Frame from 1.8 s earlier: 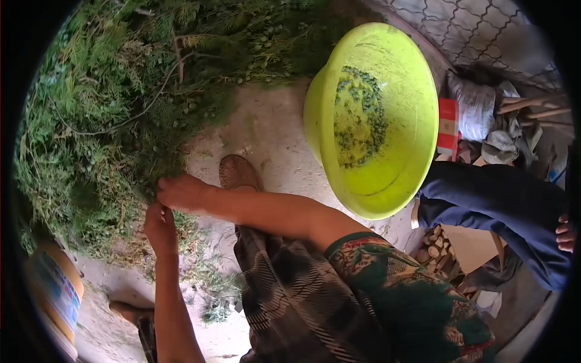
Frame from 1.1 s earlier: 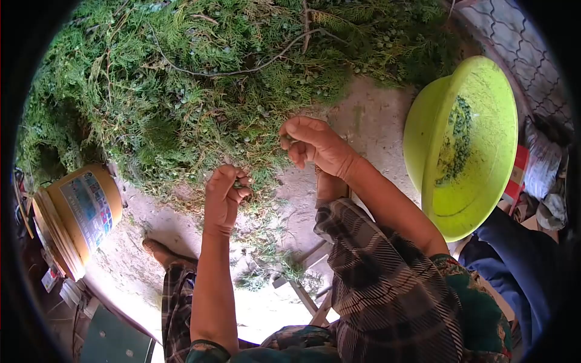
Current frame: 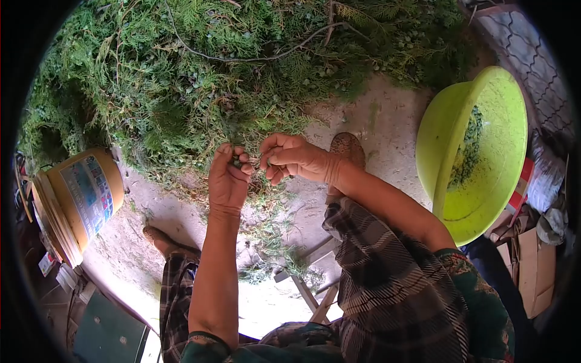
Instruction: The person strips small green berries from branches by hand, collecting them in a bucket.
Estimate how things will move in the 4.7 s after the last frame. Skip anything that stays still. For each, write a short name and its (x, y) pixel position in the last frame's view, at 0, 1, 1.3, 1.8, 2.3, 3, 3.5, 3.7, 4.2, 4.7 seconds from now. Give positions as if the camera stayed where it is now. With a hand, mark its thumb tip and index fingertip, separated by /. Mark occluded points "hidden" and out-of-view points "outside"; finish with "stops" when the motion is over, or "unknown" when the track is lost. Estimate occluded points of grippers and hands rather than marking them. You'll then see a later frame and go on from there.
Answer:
handful of small green berries: (237, 162) (286, 169) (286, 170) (289, 169) (288, 171) hidden hidden hidden hidden (283, 178)
feathery green cypress sprig: hidden hidden hidden hidden hidden (278, 153) (259, 158) (267, 182) (278, 218) (268, 254)
left hand: (228, 149)/(229, 148) (254, 138)/(248, 138) (257, 159)/(258, 158) (249, 135)/(242, 133) (260, 157)/(263, 159) (247, 178)/(247, 172) (253, 191)/(252, 176) (250, 195)/(247, 184) (260, 250)/(262, 232) (240, 186)/(236, 178)
right hand: (272, 154)/(267, 156) (273, 152)/(274, 167) (272, 153)/(272, 162) (278, 152)/(276, 166) (276, 152)/(275, 160) (294, 166)/(294, 163) (297, 203)/(294, 198) (301, 222)/(298, 218) (288, 165)/(288, 169) (274, 157)/(273, 176)

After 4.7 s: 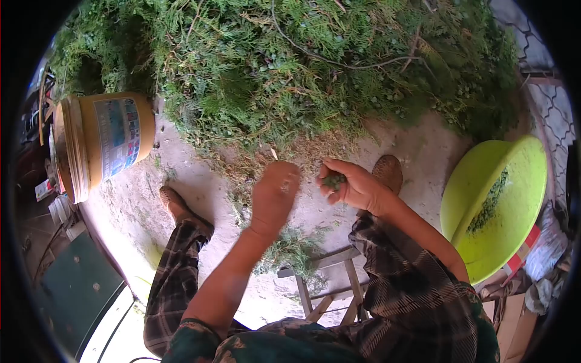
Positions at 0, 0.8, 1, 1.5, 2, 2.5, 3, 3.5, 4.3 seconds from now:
handful of small green berries: (333, 181) (336, 177) (330, 171) (313, 156) (316, 163) (328, 195) (329, 190) (355, 166) (340, 177)
small dark green cypress sprig: hidden (201, 136) (216, 149) (281, 161) (288, 156) (279, 157) (286, 163) hidden hidden
left hand: (292, 175)/(291, 166) (180, 141)/(183, 138) (199, 149)/(202, 147) (267, 157)/(271, 157) (278, 160)/(275, 159) (265, 153)/(262, 152) (278, 159)/(276, 157) (221, 169)/(218, 169) (207, 149)/(206, 148)
right hand: (330, 158)/(325, 175) (329, 156)/(324, 170) (323, 152)/(320, 160) (297, 164)/(295, 157) (300, 172)/(300, 165) (307, 174)/(308, 184) (311, 174)/(311, 183) (349, 138)/(346, 157) (330, 152)/(330, 171)

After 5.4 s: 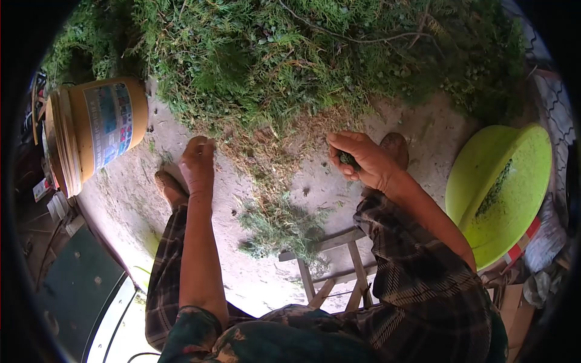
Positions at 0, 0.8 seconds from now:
handful of small green berries: (348, 160) (333, 166)
left hand: (209, 142)/(206, 140) (290, 165)/(293, 157)
right hand: (333, 135)/(336, 153) (328, 143)/(319, 160)

